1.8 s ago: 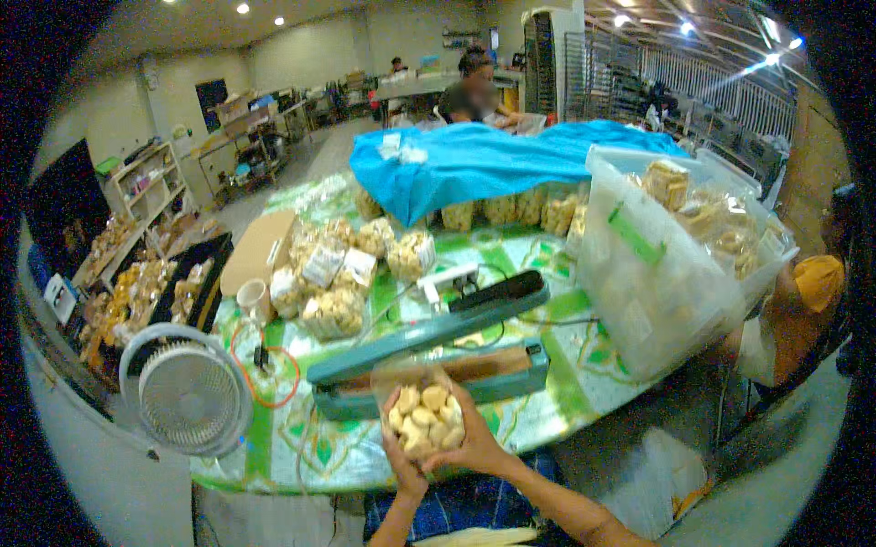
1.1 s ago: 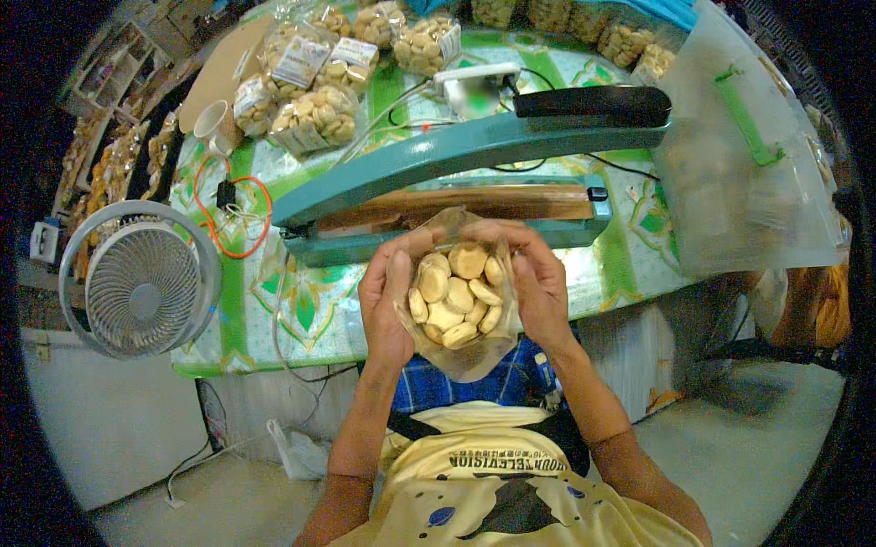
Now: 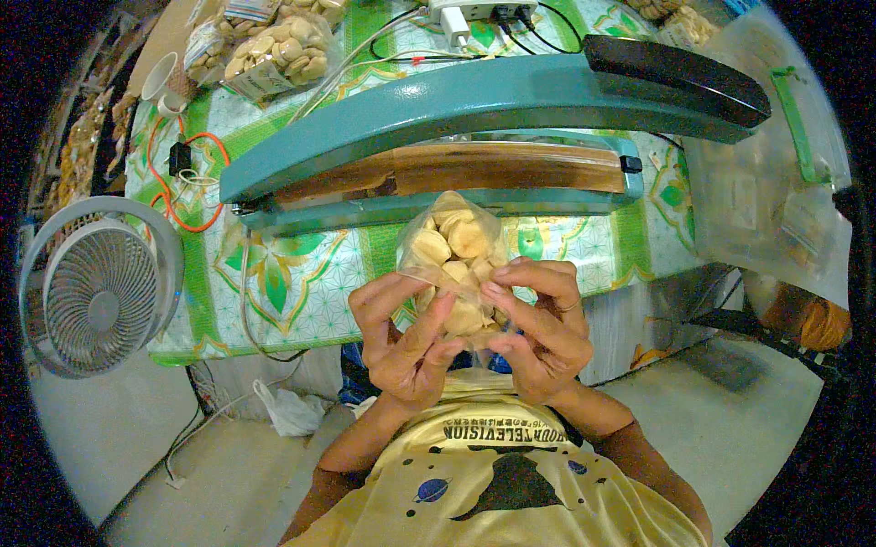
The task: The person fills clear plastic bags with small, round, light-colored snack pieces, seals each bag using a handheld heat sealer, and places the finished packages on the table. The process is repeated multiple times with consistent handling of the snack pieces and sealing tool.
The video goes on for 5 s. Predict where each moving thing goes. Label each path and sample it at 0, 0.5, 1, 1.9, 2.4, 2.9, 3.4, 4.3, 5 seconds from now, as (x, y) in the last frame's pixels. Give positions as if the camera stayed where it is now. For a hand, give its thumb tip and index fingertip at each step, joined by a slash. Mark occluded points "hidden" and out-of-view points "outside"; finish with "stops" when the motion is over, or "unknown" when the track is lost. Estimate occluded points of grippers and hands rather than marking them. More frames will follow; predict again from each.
clear bag of round biscuits: (456, 267) (451, 264) (454, 264) (453, 257) (457, 267) (458, 265) (463, 250) (459, 263) (454, 260)
left hand: (465, 341)/(449, 294) (446, 337)/(435, 301) (468, 341)/(430, 315) (439, 297)/(426, 277) (423, 306)/(417, 285) (430, 297)/(431, 274) (443, 329)/(455, 312) (434, 290)/(429, 273) (420, 284)/(419, 269)
right hand: (472, 347)/(483, 291) (458, 361)/(483, 314) (460, 352)/(504, 313) (490, 306)/(496, 287) (510, 286)/(516, 275) (498, 290)/(502, 277) (502, 321)/(504, 303) (503, 280)/(505, 259) (511, 265)/(507, 253)

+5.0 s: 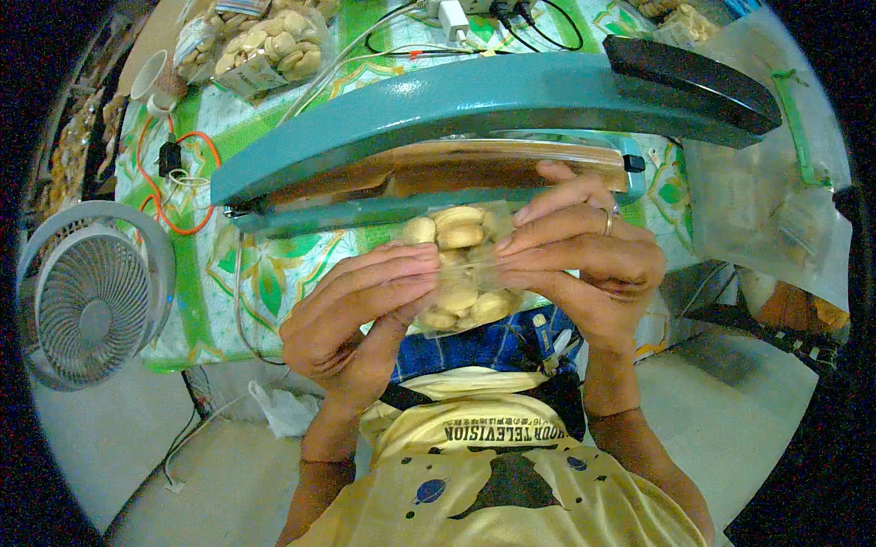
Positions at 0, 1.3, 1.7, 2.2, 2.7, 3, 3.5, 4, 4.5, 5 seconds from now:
clear bag of round biscuits: (460, 267) (459, 267) (457, 268) (460, 266) (464, 265) (463, 264) (452, 267) (463, 284) (455, 310) (509, 272)
left hand: (427, 289)/(426, 276) (446, 283)/(378, 229) (442, 288)/(386, 250) (439, 273)/(422, 239) (447, 285)/(442, 258) (467, 282)/(466, 263) (454, 284)/(450, 257) (446, 258)/(455, 248) (454, 304)/(430, 230) (410, 271)/(507, 259)
right hand: (513, 271)/(510, 261) (492, 309)/(487, 264) (499, 294)/(501, 270) (497, 289)/(505, 273) (515, 289)/(525, 265) (499, 290)/(509, 269) (483, 293)/(464, 248) (503, 266)/(475, 245) (505, 324)/(486, 309) (491, 172)/(502, 160)

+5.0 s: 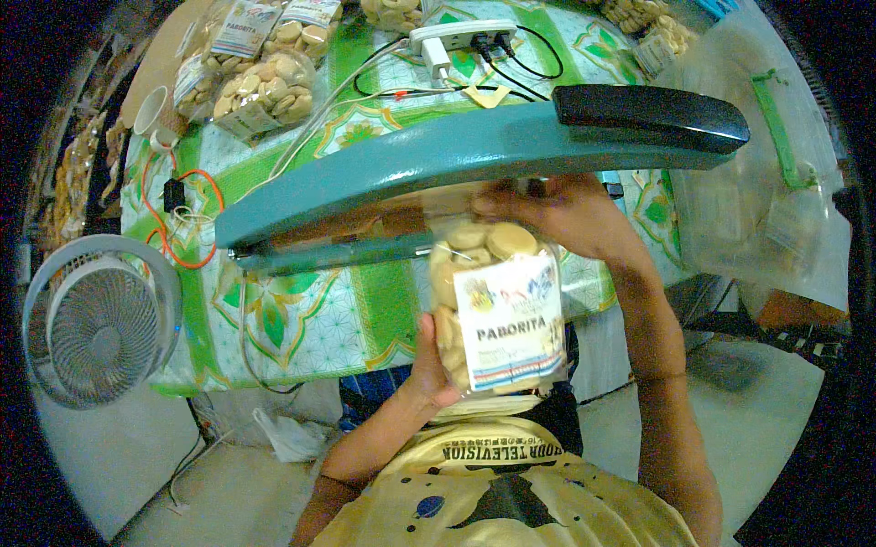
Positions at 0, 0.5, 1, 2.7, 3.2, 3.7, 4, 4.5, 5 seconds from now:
clear bag of round biscuits: (495, 304) (480, 298) (477, 296) (467, 309) (469, 308) (469, 306) (468, 307) (474, 307) (474, 318)
teal heat sealer with black handle: (456, 171) (456, 171) (456, 171) (449, 207) (451, 204) (452, 204) (452, 204) (443, 204) (442, 204)
left hand: (402, 305)/(496, 289) (399, 291)/(483, 285) (400, 289)/(486, 274) (393, 292)/(486, 275) (396, 292)/(477, 276) (390, 289)/(486, 269) (386, 291)/(483, 267) (406, 294)/(478, 281) (401, 297)/(476, 295)
right hand: (473, 210)/(484, 197) (492, 211)/(477, 177) (489, 222)/(473, 183) (530, 145)/(541, 165) (533, 143)/(538, 159) (530, 140)/(540, 160) (534, 142)/(542, 161) stops

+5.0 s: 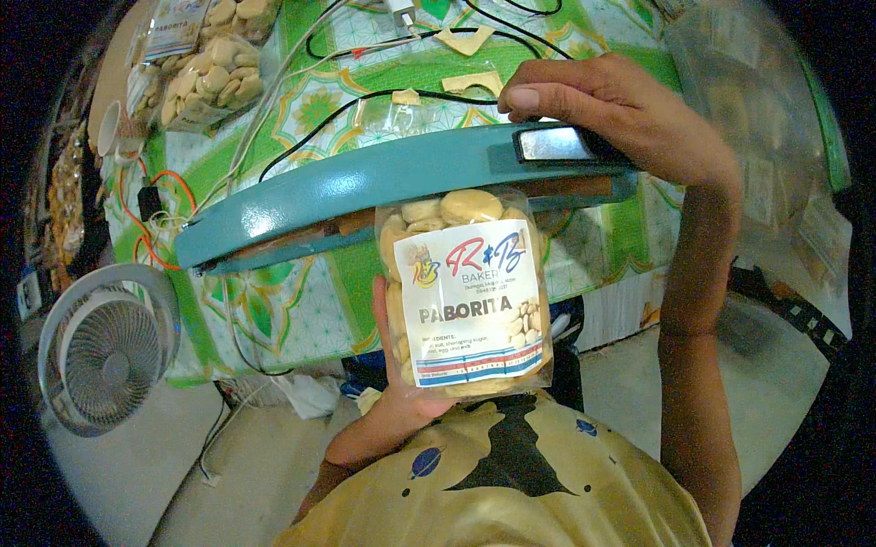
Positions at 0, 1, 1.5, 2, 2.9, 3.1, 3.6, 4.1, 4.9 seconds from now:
clear bag of round biscuits: (464, 293) (466, 295) (419, 329) (430, 280) (430, 268) (326, 278) outside outside outside
teal heat sealer with black handle: (408, 181) (405, 154) stops
left hand: (382, 278)/(467, 265) (375, 337)/(452, 269) (377, 412)/(370, 248) (394, 325)/(361, 322) (451, 345)/(355, 234) (341, 332)/(227, 255) unknown
right hand: (520, 97)/(535, 124) (449, 319)/(441, 311) (422, 379)/(407, 365) (459, 310)/(449, 291) (500, 254)/(506, 245) (484, 253)/(489, 245) (469, 262)/(473, 254) (470, 264)/(467, 261) (456, 264)/(453, 252)

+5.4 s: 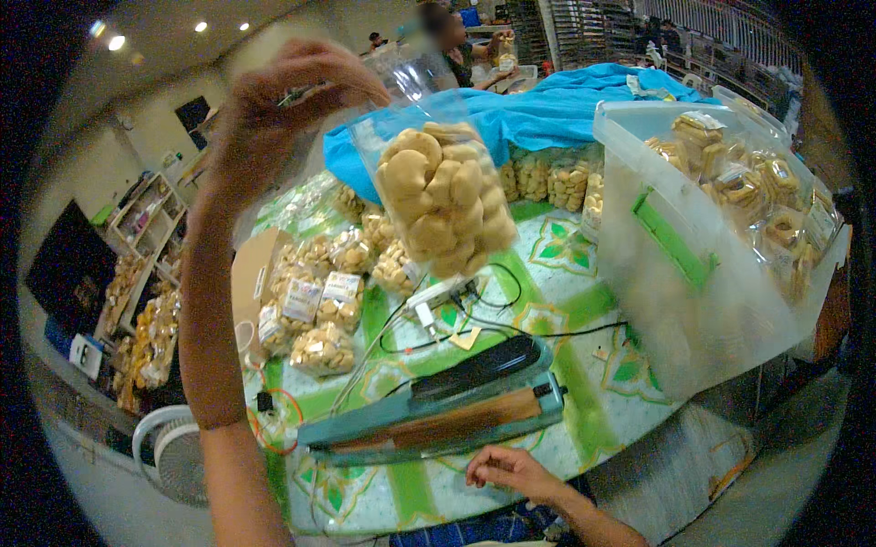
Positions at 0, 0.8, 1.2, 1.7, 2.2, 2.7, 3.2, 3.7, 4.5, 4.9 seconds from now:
clear bag of round biscuits: (438, 191) (456, 471) (466, 470) (456, 477) (449, 495) (467, 499) (452, 502) (458, 527) (445, 484) (484, 456)
left hand: (347, 102)/(367, 95) (490, 524)/(414, 453) (461, 520)/(410, 444) (453, 513)/(415, 447) (401, 522)/(375, 461) (421, 488)/(413, 488) (408, 490)/(417, 482) (440, 493)/(435, 489) (304, 448)/(328, 426) (360, 492)/(406, 447)
right hand: (471, 474)/(463, 472) (438, 517)/(480, 447) (469, 515)/(475, 443) (444, 523)/(458, 445) (454, 526)/(463, 448) (449, 521)/(450, 452) (452, 521)/(450, 457) (453, 520)/(452, 458) (451, 520)/(455, 449) (466, 513)/(469, 440)

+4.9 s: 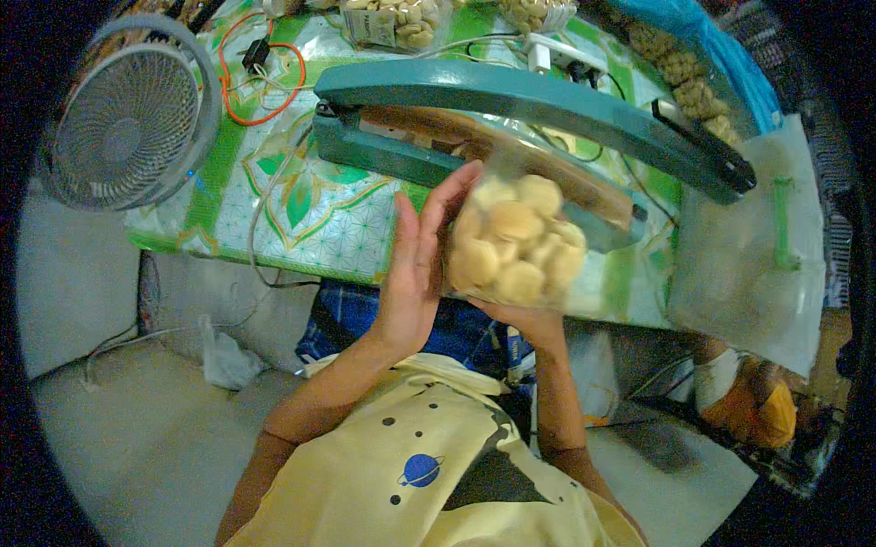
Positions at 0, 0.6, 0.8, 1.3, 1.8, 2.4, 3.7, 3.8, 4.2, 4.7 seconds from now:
clear bag of round biscuits: (515, 239) (689, 237) (686, 121) hidden (515, 194) (489, 257) (503, 224) (504, 219) (509, 219) (509, 227)
left hand: (389, 202)/(469, 171) (571, 349)/(583, 137) (683, 235)/(650, 25) unknown
right hand: (471, 300)/(519, 211) (629, 288)/(679, 219) (626, 243)/(685, 142) (676, 233)/(684, 112) (483, 319)/(585, 171) (561, 256)/(533, 206) (492, 291)/(523, 246) (499, 288)/(525, 252) (522, 262)/(528, 246) (542, 255)/(555, 247)

